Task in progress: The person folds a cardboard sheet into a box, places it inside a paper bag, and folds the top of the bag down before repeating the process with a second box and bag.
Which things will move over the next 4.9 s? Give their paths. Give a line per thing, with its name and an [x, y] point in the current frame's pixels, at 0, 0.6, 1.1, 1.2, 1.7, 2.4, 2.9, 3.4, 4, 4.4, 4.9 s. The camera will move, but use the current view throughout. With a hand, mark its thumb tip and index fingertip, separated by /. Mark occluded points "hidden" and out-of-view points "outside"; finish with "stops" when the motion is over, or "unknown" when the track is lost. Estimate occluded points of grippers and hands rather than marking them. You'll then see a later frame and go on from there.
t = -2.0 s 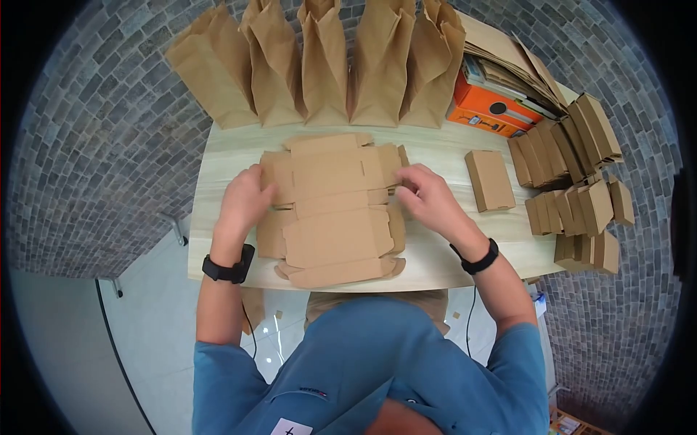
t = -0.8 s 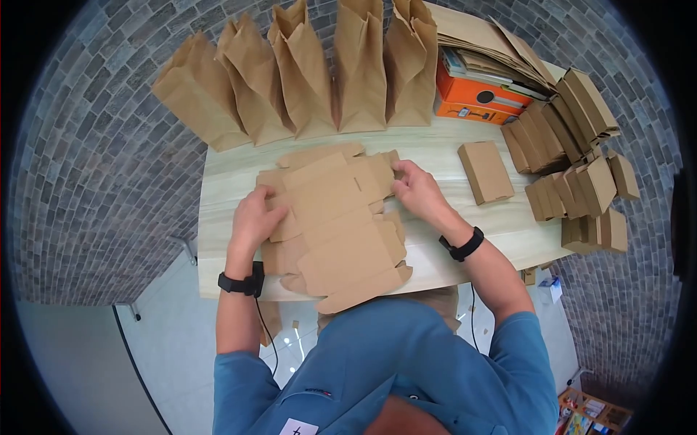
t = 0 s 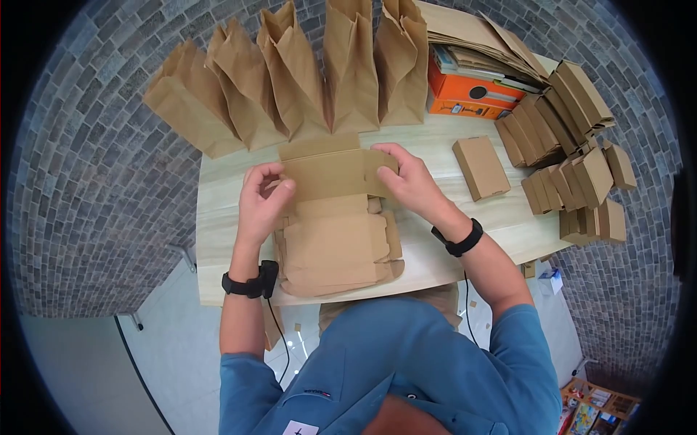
left hand: [284, 186]/[279, 169] [280, 182]/[288, 172] [298, 194]/[295, 190] [296, 195]/[295, 190] [297, 191]/[297, 185] [280, 177]/[297, 177] [295, 196]/[287, 165] [292, 193]/[287, 157] [288, 200]/[287, 162] [293, 206]/[283, 166] [300, 206]/[290, 185]
right hand: [380, 169]/[376, 149] [377, 175]/[372, 152] [356, 212]/[353, 163] [357, 212]/[354, 166] [358, 198]/[351, 163] [366, 179]/[358, 164] [367, 175]/[357, 155] [366, 176]/[355, 156] [368, 182]/[358, 161] [365, 189]/[358, 167] [365, 178]/[362, 159]

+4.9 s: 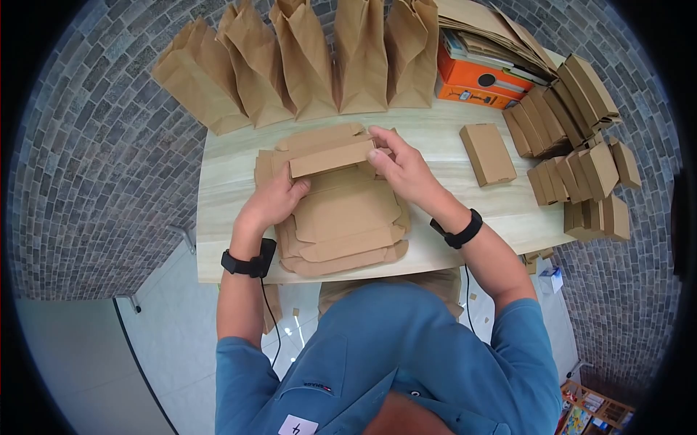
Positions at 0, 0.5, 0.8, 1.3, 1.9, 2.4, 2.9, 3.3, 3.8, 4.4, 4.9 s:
folding cardboard box: [338, 190] [342, 187] [342, 187] [345, 187] [347, 188] [353, 194] [357, 197] [356, 200] [350, 190] [339, 193] [340, 192]
left hand: [305, 181]/[296, 161] [310, 181]/[303, 166] [310, 182]/[305, 166] [302, 175]/[303, 159] [309, 173]/[308, 165] [322, 200]/[316, 178] [328, 232]/[329, 188] [324, 230]/[326, 196] [335, 229]/[313, 162] [336, 227]/[322, 184] [347, 199]/[329, 158]
right hand: [372, 154]/[370, 136] [371, 152]/[365, 139] [369, 150]/[364, 143] [372, 148]/[368, 146] [374, 151]/[373, 144] [386, 167]/[378, 149] [396, 198]/[383, 170] [392, 201]/[383, 171] [381, 189]/[383, 157] [363, 197]/[355, 166] [361, 195]/[353, 164]

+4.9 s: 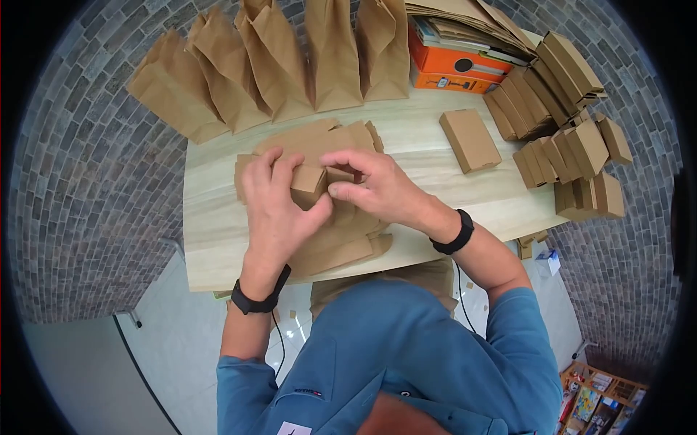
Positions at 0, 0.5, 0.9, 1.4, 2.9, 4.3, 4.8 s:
folding cardboard box: [314, 190] [313, 184] [316, 181] [309, 179] [297, 179] [328, 210] [325, 209]
left hand: [323, 197]/[300, 157] [323, 193]/[289, 154] [324, 192]/[291, 152] [313, 187]/[282, 149] [291, 174]/[266, 144] [314, 231]/[326, 186] [311, 232]/[321, 188]
right hand: [335, 191]/[325, 160] [337, 178]/[326, 162] [338, 172]/[330, 160] [329, 167]/[324, 155] [323, 167]/[315, 145] [354, 191]/[349, 198] [350, 195]/[354, 202]

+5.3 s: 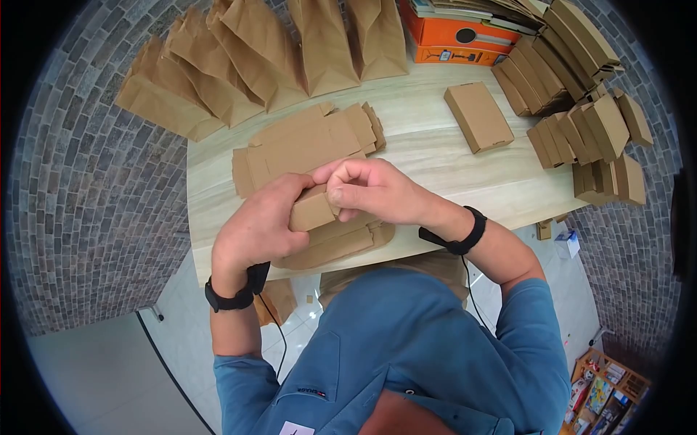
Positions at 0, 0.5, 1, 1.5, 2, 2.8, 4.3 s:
folding cardboard box: [316, 209] [310, 206] [311, 159] [314, 162] [309, 153] [361, 125] [485, 110]
left hand: [301, 231]/[312, 185] [301, 231]/[313, 183] [297, 180]/[278, 141] [276, 151]/[285, 160] [272, 138]/[279, 153] [312, 124]/[309, 101] [418, 129]/[417, 100]
right hand: [335, 193]/[332, 196] [322, 191]/[317, 178] [354, 140]/[348, 136] [341, 148]/[338, 147] [345, 145]/[344, 134] [418, 124]/[415, 121] [513, 167]/[511, 162]

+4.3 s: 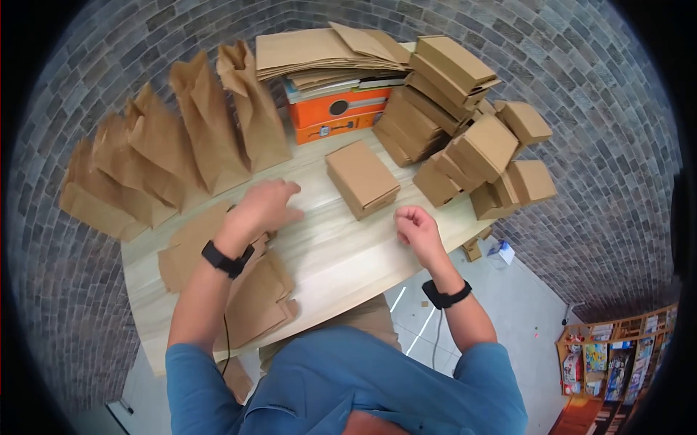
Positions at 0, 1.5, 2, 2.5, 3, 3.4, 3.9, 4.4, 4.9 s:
stack of flat cardboard box blanks: [227, 274] [206, 290] [196, 296] [191, 300] stops
brown paper bag: [330, 47] [330, 47] [330, 47] [330, 47] [330, 47] [316, 44] [331, 32] [362, 43] [269, 186]
left hand: [299, 213]/[297, 185] [205, 279]/[195, 238] [191, 283]/[185, 232] [185, 289]/[180, 237] [186, 291]/[181, 236] [186, 289]/[181, 237] [187, 288]/[182, 239] [247, 267]/[248, 224] [203, 240]/[220, 231]
right hand: [398, 219]/[396, 215] [272, 303]/[270, 282] [237, 288]/[241, 262] [234, 302]/[231, 278] [327, 107]/[326, 91] [351, 51]/[364, 54] [401, 13]/[404, 17] [484, 20]/[476, 24] [385, 167]/[381, 167]

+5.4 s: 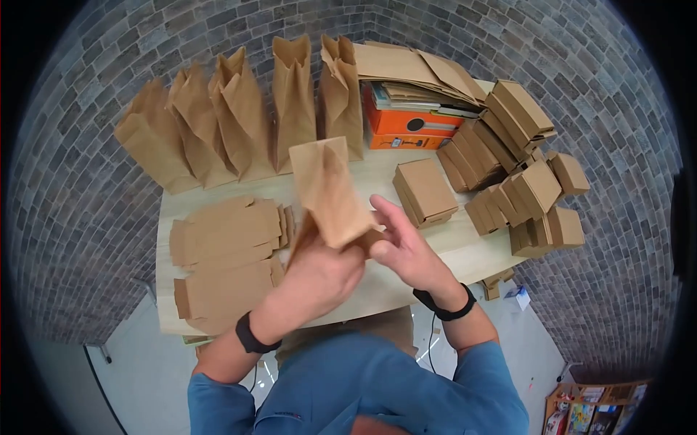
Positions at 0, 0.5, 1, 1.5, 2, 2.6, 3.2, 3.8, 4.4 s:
brown paper bag: [330, 201] [362, 202] [347, 217] [353, 216] [376, 236] [359, 215] [354, 231] [344, 218] [341, 211]
left hand: [357, 266]/[357, 257] [310, 236]/[304, 220] [352, 298]/[367, 277] [355, 271]/[360, 236] [346, 219]/[318, 171] [273, 206]/[264, 213] [268, 244]/[250, 253] [255, 244]/[239, 250] [266, 210]/[269, 228]
right hand: [367, 249]/[372, 201] [397, 232]/[386, 210] [415, 242]/[411, 219] [440, 260]/[460, 236] [419, 261]/[417, 243] [443, 224]/[431, 207] [446, 197]/[422, 194] [438, 172]/[420, 170] [422, 175]/[401, 169]

